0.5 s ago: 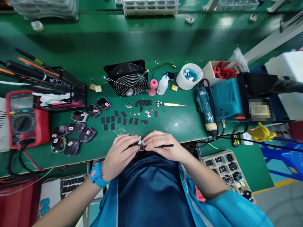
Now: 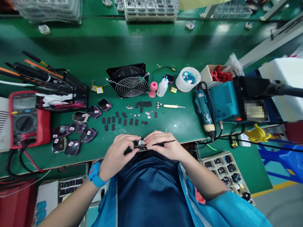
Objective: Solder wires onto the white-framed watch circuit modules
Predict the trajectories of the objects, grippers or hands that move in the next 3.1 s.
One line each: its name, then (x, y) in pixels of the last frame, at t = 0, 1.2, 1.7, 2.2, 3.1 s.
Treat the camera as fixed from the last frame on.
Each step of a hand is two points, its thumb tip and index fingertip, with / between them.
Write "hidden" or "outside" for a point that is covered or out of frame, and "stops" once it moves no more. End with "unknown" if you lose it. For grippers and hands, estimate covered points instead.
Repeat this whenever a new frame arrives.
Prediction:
black tweezers: (160, 144) (155, 138) (160, 135) (168, 132) (158, 146)
right hand: (147, 149)/(146, 151) (140, 145)/(142, 144) unknown

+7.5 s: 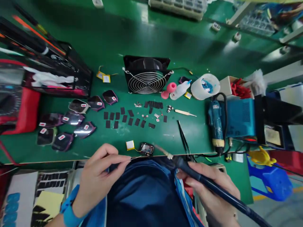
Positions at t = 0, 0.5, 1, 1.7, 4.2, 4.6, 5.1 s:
black tweezers: (184, 139) (184, 139) (184, 139) (184, 139) (115, 164) (119, 167) (121, 169)
soldering iron: (201, 178) (193, 172) (191, 171) (188, 168) hidden (193, 166) (189, 164)
thin solder wire: (9, 171) (90, 135) (89, 136) (88, 138) (71, 142) stops
left hand: (126, 159)/(130, 160) (134, 153)/(135, 159) (135, 153)/(136, 158) (136, 153)/(137, 157) (135, 153)/(139, 155) (137, 153)/(141, 153) (138, 154)/(142, 154)
right hand: (185, 178)/(188, 165) (172, 171)/(176, 163) unknown

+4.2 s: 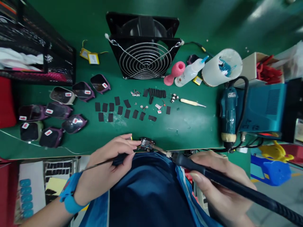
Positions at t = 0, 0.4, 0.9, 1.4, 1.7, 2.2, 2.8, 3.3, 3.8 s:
black tweezers: (111, 160) (116, 162) (118, 164) (120, 165) stops
soldering iron: hidden (203, 175) (198, 172) stops

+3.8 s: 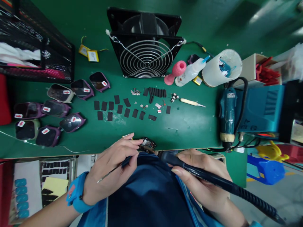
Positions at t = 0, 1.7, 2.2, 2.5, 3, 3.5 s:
watch circuit module with yellow battery: (148, 145) (148, 145) (148, 145) (148, 146) (148, 148) (116, 127)
black tweezers: (120, 165) hidden hidden (175, 155) (189, 118) (186, 120)
soldering iron: (197, 172) outside outside outside stops

